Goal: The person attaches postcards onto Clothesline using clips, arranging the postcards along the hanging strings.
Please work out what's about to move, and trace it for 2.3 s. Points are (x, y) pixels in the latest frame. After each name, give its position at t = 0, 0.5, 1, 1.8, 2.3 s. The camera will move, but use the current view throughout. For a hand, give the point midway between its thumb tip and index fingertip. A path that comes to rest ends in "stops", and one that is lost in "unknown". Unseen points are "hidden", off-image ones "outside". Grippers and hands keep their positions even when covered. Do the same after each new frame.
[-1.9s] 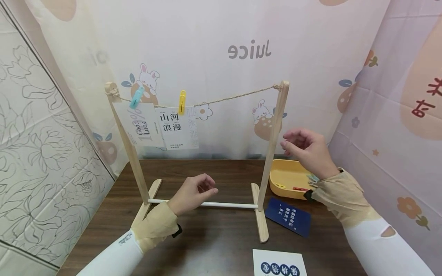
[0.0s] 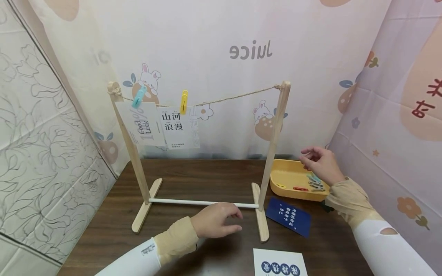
left hand: (248, 225) (255, 238) (263, 252) (268, 269) (265, 273)
right hand: (308, 155) (308, 160) (308, 165) (309, 171) (310, 171)

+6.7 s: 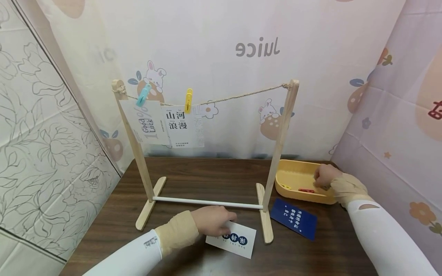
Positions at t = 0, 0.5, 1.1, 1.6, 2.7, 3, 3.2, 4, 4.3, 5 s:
white postcard with blue circles: (231, 238) (230, 235) (230, 230) (231, 222) (235, 200) (235, 196) (236, 192) (233, 179) (233, 176) (230, 165)
gray clip: hidden hidden hidden (314, 163) (311, 152) (310, 150) (309, 149) (305, 144) (304, 143) (301, 138)
left hand: (238, 231) (236, 229) (235, 226) (236, 218) (236, 201) (236, 196) (236, 193) (232, 181) (231, 177) (228, 167)
right hand: (324, 185) (323, 177) (321, 171) (320, 166) (317, 156) (316, 154) (314, 152) (312, 147) (312, 144) (310, 139)

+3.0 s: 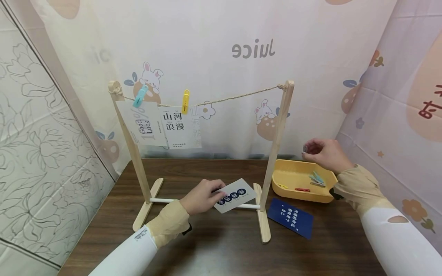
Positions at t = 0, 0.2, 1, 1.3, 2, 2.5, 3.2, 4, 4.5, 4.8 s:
white postcard with blue circles: (233, 195) (233, 192) (231, 179) (230, 176) (227, 165) (225, 157) (224, 148) (224, 137) (222, 133) (222, 131)
gray clip: (305, 150) (304, 149) (300, 144) (299, 143) (297, 138) (294, 134) (285, 129) (264, 115) (252, 110) (248, 105)
left hand: (233, 196) (233, 193) (230, 182) (228, 177) (225, 167) (223, 160) (222, 151) (222, 140) (222, 136) (222, 134)
right hand: (311, 153) (310, 152) (307, 146) (307, 144) (306, 139) (305, 134) (297, 130) (276, 117) (265, 110) (259, 105)

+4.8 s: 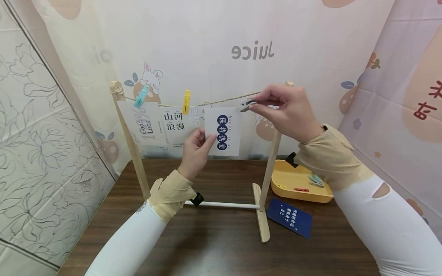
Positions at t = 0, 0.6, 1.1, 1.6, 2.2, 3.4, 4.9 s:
gray clip: (248, 105) (237, 97) (227, 94) (225, 97) (224, 101) stops
left hand: (222, 134) (221, 132) (220, 132) (220, 131) (220, 131) (221, 134) (228, 158)
right hand: (259, 105) (246, 95) (235, 88) (233, 91) (231, 95) (240, 93) (260, 125)

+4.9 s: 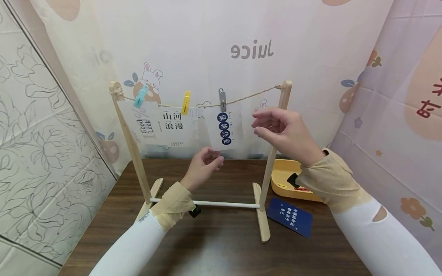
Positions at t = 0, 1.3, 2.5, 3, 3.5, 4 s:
left hand: (229, 157) (240, 176) (255, 195) (262, 204) (271, 210) (277, 219)
right hand: (261, 124) (289, 139) (296, 153) (300, 157) (306, 158) (309, 160)

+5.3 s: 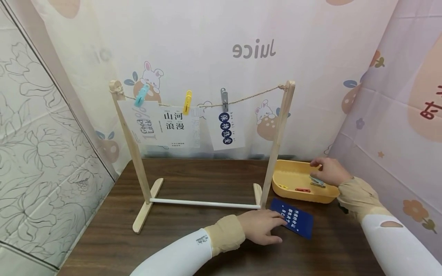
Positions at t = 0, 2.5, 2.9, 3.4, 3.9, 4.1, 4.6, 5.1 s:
dark blue postcard: (291, 219) (298, 234) (303, 248) (301, 262) stops
red clip: (303, 190) (303, 190) (301, 189) (301, 187) (301, 185) (301, 181) (305, 178) (306, 175)
left hand: (292, 234) (298, 253) (299, 260) (304, 260) (302, 259) (302, 259) (302, 261) (297, 261)

